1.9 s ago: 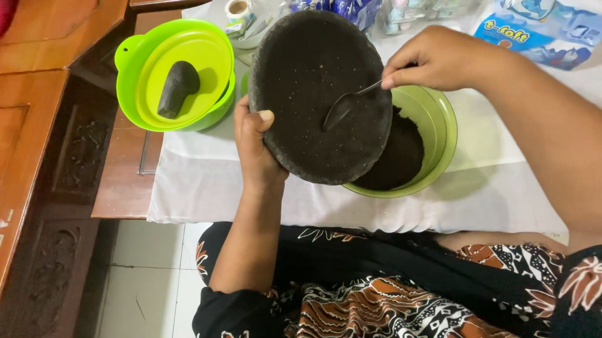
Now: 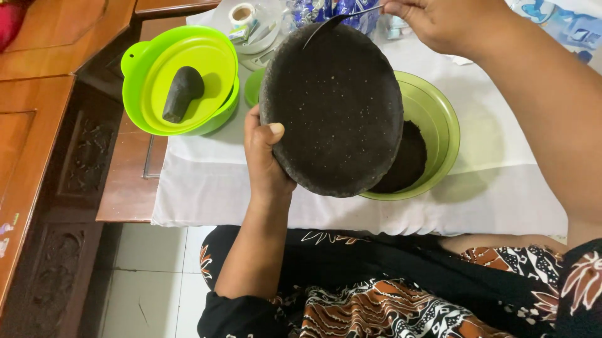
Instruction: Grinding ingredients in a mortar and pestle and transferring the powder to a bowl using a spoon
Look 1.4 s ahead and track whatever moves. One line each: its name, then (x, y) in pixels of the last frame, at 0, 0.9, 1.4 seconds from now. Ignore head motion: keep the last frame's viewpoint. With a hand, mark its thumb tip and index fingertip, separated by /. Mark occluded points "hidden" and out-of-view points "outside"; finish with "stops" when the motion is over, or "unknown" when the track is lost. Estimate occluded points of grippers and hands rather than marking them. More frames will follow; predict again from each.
dark stone mortar: (331, 110) (325, 107) (319, 104)
metal spoon: hidden (398, 97) (420, 115)
left hand: (272, 133)/(275, 97) (268, 134)/(268, 97) (260, 134)/(261, 96)

